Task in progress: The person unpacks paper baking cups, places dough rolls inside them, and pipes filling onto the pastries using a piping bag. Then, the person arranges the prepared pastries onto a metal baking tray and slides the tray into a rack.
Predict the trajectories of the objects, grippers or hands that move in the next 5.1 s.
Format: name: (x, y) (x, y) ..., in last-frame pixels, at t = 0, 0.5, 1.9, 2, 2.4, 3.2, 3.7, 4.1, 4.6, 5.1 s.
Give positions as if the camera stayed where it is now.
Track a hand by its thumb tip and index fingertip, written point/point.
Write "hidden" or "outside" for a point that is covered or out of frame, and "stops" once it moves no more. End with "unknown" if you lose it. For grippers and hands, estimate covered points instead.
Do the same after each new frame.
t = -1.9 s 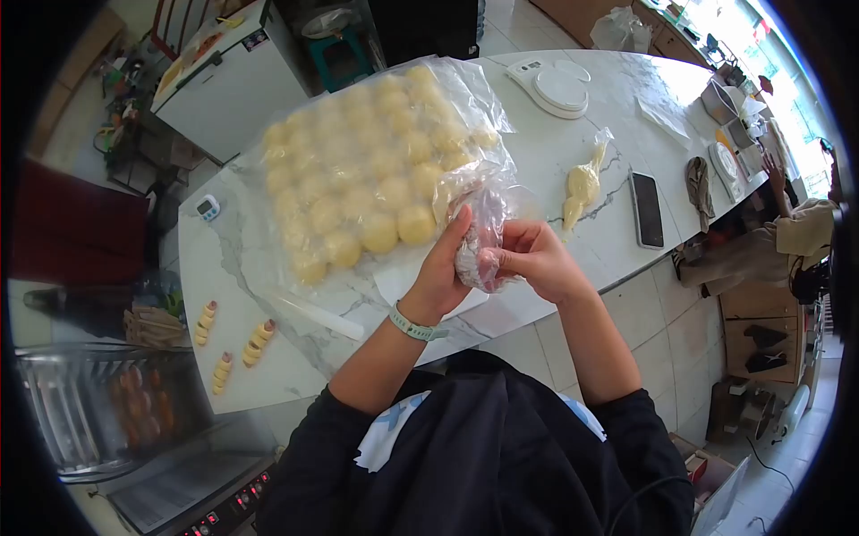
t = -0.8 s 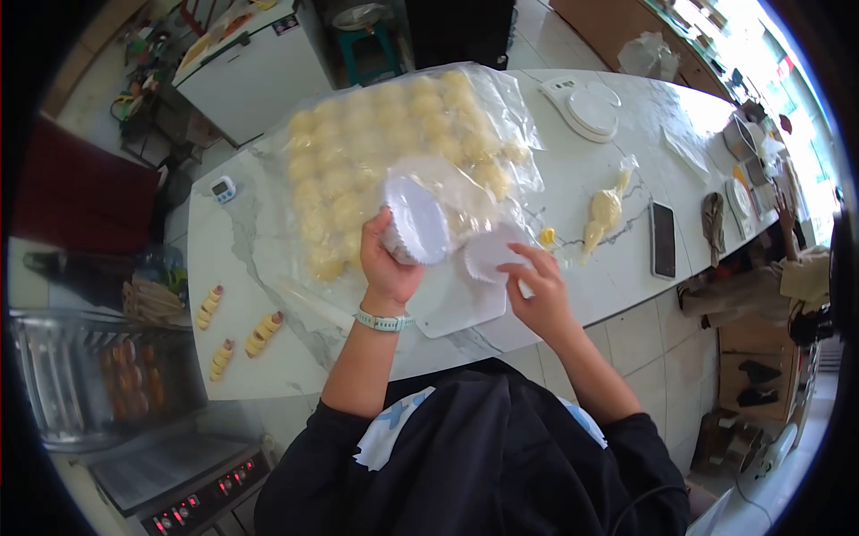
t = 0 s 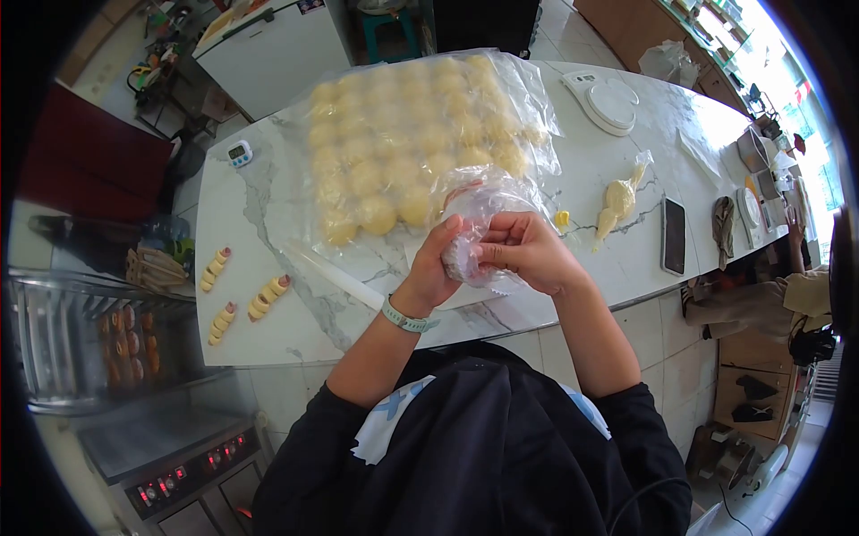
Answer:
stack of paper baking cups in clear plastic bag: (470, 239) (438, 237) (392, 243) (421, 251) (426, 252) (568, 145) (565, 124) (565, 124) hidden hidden
white fluted paper baking cup: hidden (452, 229) (456, 149) stops
white fluted paper baking cup: hidden hidden hidden hidden hidden (652, 235) (378, 259) (216, 401) (206, 377) (204, 358)
sausage dough roll piece: (215, 338) (215, 338) (215, 338) (215, 338) (215, 338) (215, 338) (215, 338) (215, 338) (183, 316) (190, 359)
left hand: (458, 217)/(479, 186) (414, 224)/(445, 211) (353, 222)/(378, 202) (391, 227)/(409, 200) (401, 229)/(421, 202) (585, 136)/(553, 117) (364, 253)/(363, 222) (211, 404)/(205, 395) (196, 384)/(197, 370) (198, 369)/(197, 348)
right hand: (478, 246)/(468, 235) (456, 245)/(451, 232) (466, 221)/(461, 209) (438, 257)/(433, 245) (430, 269)/(422, 263) (697, 250)/(679, 228) (398, 309)/(392, 298) (225, 318)/(215, 304) (184, 328)/(179, 320) (194, 359)/(183, 351)

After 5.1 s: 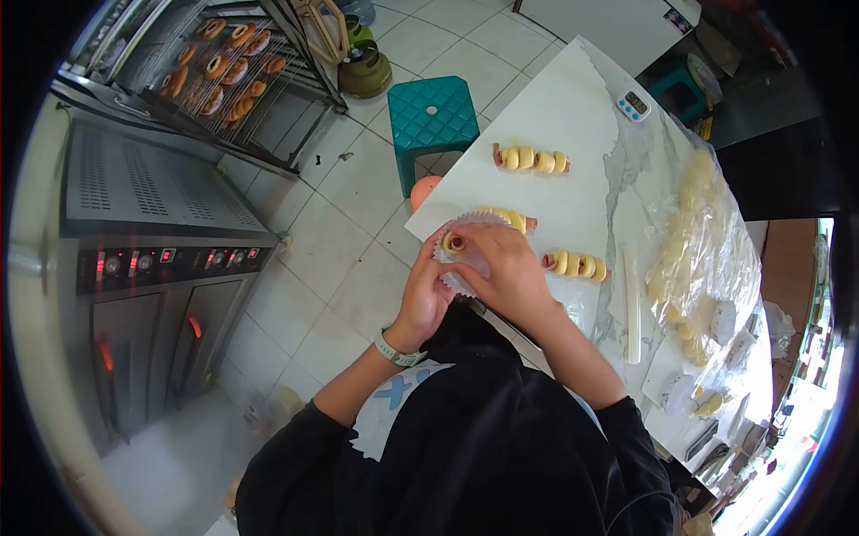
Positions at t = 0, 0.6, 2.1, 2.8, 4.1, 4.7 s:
white fluted paper baking cup: (678, 393) (678, 393) (678, 393) (678, 393) (678, 393) (695, 381)
white fluted paper baking cup: (467, 253) (445, 229) (445, 223) (459, 223) (612, 185) (611, 183)
sausage dough roll piece: (455, 243) (425, 216) (436, 216) (441, 214) (602, 179) (600, 178)
sausage dough roll piece: (491, 209) (501, 194) (446, 233) (449, 231) (611, 193) (611, 193)
sausage dough roll piece: (502, 217) (502, 217) (453, 215) (458, 211) (615, 174) (613, 172)
sausage dough roll piece: (521, 224) (521, 224) (521, 224) (493, 223) (628, 188) (626, 187)
left hand: (445, 259)/(453, 222) (417, 228)/(410, 205) (447, 237)/(433, 202) (448, 228)/(456, 201) (600, 184)/(601, 156) (526, 196)/(523, 179)
right hand: (470, 253)/(468, 230) (496, 203)/(508, 176) (467, 220)/(453, 196) (489, 217)/(499, 208) (642, 230)/(651, 222) (688, 384)/(691, 381)

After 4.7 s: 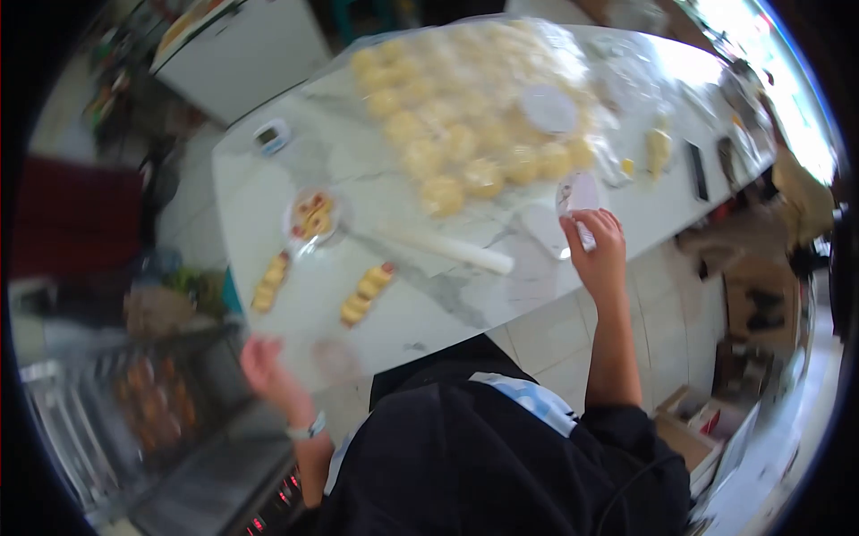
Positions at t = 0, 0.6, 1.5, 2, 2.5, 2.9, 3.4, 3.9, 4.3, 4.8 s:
white fluted paper baking cup: (578, 204) (299, 356) (307, 343) (297, 341) (305, 342) (311, 340) (310, 339) (309, 334) (309, 332) (313, 325)
sausage dough roll piece: (352, 312) (353, 315) (296, 353) (294, 350) (292, 348) (297, 344) (300, 345) (301, 347) (302, 347) (306, 339)
sausage dough roll piece: (361, 299) (361, 299) (361, 299) (361, 299) (360, 304) (326, 314) (297, 335) (296, 324) stops
sausage dough roll piece: (370, 287) (370, 287) (370, 287) (370, 287) (370, 287) (370, 287) (370, 287) (362, 292) (316, 320) (315, 335)
left hand: (264, 339)/(257, 329) (281, 359)/(276, 340) (297, 364)/(275, 345) (292, 364)/(272, 340) (296, 359)/(277, 335) (300, 358)/(286, 334) (300, 354)/(288, 337) (307, 352)/(282, 336) (302, 353)/(284, 329) (310, 349)/(297, 327)
right hand: (571, 221)/(569, 216) (359, 321)/(336, 309) (326, 338)/(301, 320) (299, 352)/(290, 343) (369, 309)/(349, 301) (332, 321)/(312, 301) (298, 334)/(287, 322) (346, 298)/(327, 282) (320, 333)/(305, 312) (329, 336)/(322, 327)

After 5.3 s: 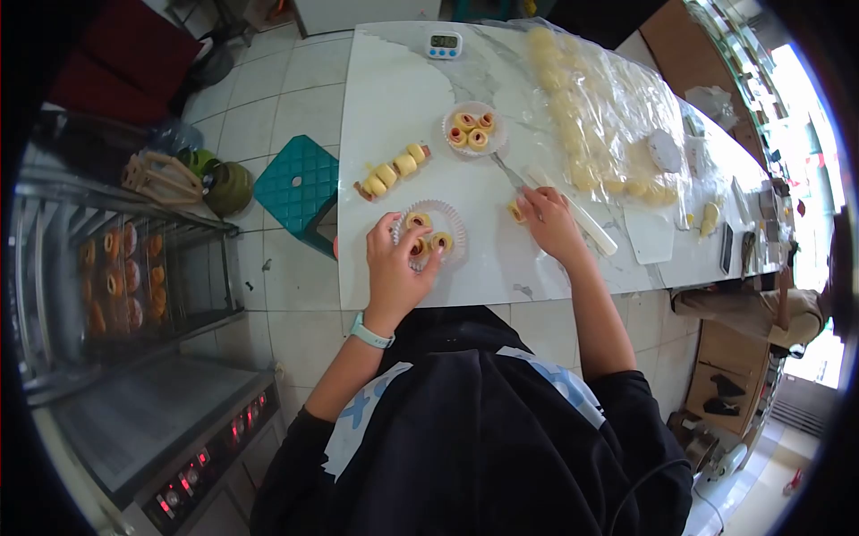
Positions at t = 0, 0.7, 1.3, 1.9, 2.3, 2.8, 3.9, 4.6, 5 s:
white fluted paper baking cup: (429, 236) (430, 234) (426, 234) (474, 207) (492, 193) stops
white fluted paper baking cup: (663, 150) (663, 150) (663, 150) (663, 150) (663, 150) (621, 119) hidden (374, 255) (381, 247)
sausage dough roll piece: (417, 248) hidden hidden (461, 221) hidden hidden hidden (482, 209) (482, 209)
sausage dough roll piece: (417, 222) (417, 222) (419, 221) (458, 198) hidden hidden hidden (478, 186) (478, 186)
sausage dough roll piece: (440, 243) (440, 243) (429, 249) (488, 217) hidden hidden hidden (501, 204) (501, 204)
sausage dough roll piece: (518, 209) (442, 226) (439, 231) (484, 196) hidden hidden hidden (502, 182) (502, 182)
sausage dough roll piece: (372, 186) (372, 186) (372, 186) (372, 186) (372, 186) (372, 186) (370, 190) (360, 244) (355, 249)
left hand: (436, 252)/(426, 227) (434, 256)/(426, 231) (424, 257)/(421, 232) (461, 227)/(446, 210) (446, 213)/(415, 198) (434, 203)/(422, 188) (369, 479)/(366, 479) (348, 249)/(344, 227) (350, 261)/(350, 236)
right hand: (522, 204)/(527, 185) (449, 232)/(438, 212) (449, 244)/(437, 221) (609, 237)/(653, 220) (719, 254)/(740, 271) (627, 164)/(623, 151) (382, 194)/(363, 182) (361, 255)/(359, 231) (356, 260)/(361, 242)

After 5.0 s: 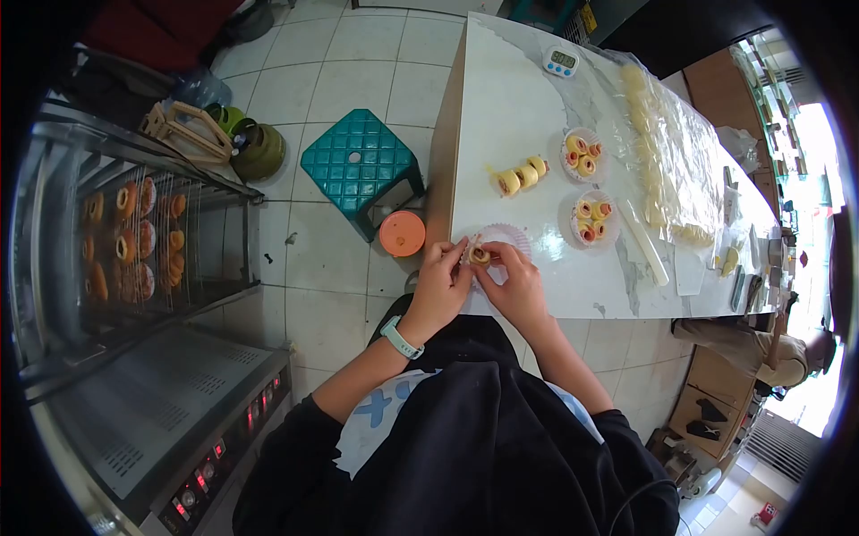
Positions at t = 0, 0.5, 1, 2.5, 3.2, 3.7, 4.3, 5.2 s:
white fluted paper baking cup: (499, 255) (500, 261) (498, 256) (508, 259) (503, 258) (527, 237) stops
piping bag of pale yellow filling: (731, 260) (731, 260) (731, 260) (731, 260) (731, 260) (731, 260) (744, 265) (626, 420)
sausage dough roll piece: (479, 255) (485, 259) (489, 258) (490, 277) (504, 254) (512, 239) stops
sausage dough roll piece: (507, 182) (510, 186) (503, 246) (510, 269) (510, 269) (528, 247) stops
sausage dough roll piece: (526, 176) (526, 176) (526, 176) (526, 176) (526, 176) (518, 221) stops
sausage dough roll piece: (538, 166) (538, 166) (538, 166) (536, 167) (537, 204) (538, 232) stops
left hand: (467, 265)/(466, 238) (486, 269)/(468, 227) (492, 265)/(469, 233) (508, 273)/(503, 253) (514, 276)/(505, 255) (515, 248)/(493, 225) (682, 248)/(676, 231) (701, 417)/(674, 430)
right hand: (477, 266)/(485, 249) (521, 183)/(508, 162) (513, 258)/(507, 235) (549, 167)/(544, 144) (529, 263)/(518, 251) (633, 282)/(645, 265) (742, 264)/(741, 260) (614, 402)/(610, 382)

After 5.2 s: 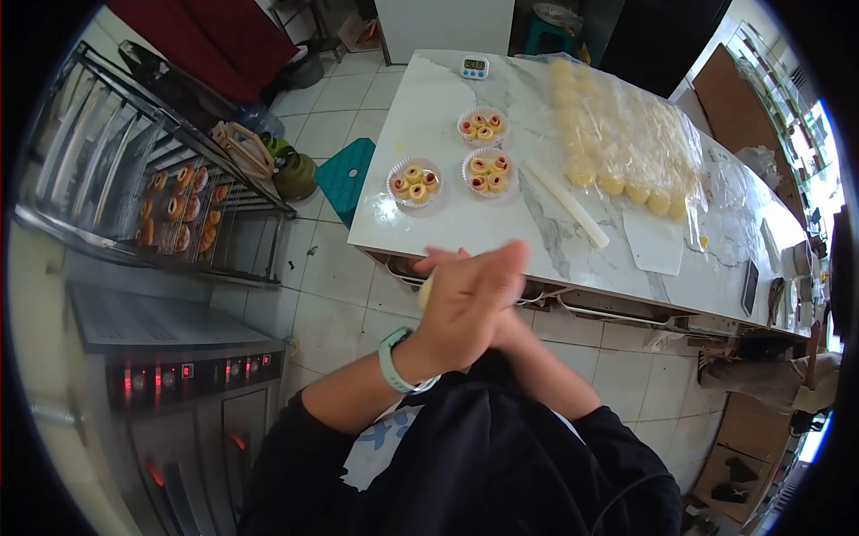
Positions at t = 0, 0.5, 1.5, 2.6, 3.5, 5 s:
piping bag of pale yellow filling: (429, 291) (555, 125) (539, 110) (536, 126) (531, 106) (526, 103)
left hand: (486, 240)/(485, 296) (567, 174)/(553, 110) (543, 162)/(541, 153) (502, 168)/(497, 158) (499, 169)/(495, 151) (514, 154)/(506, 129)
right hand: (444, 294)/(438, 269) (615, 142)/(597, 166) (582, 112)/(578, 132) (598, 137)/(587, 154) (604, 113)/(591, 140) (583, 104)/(566, 116)

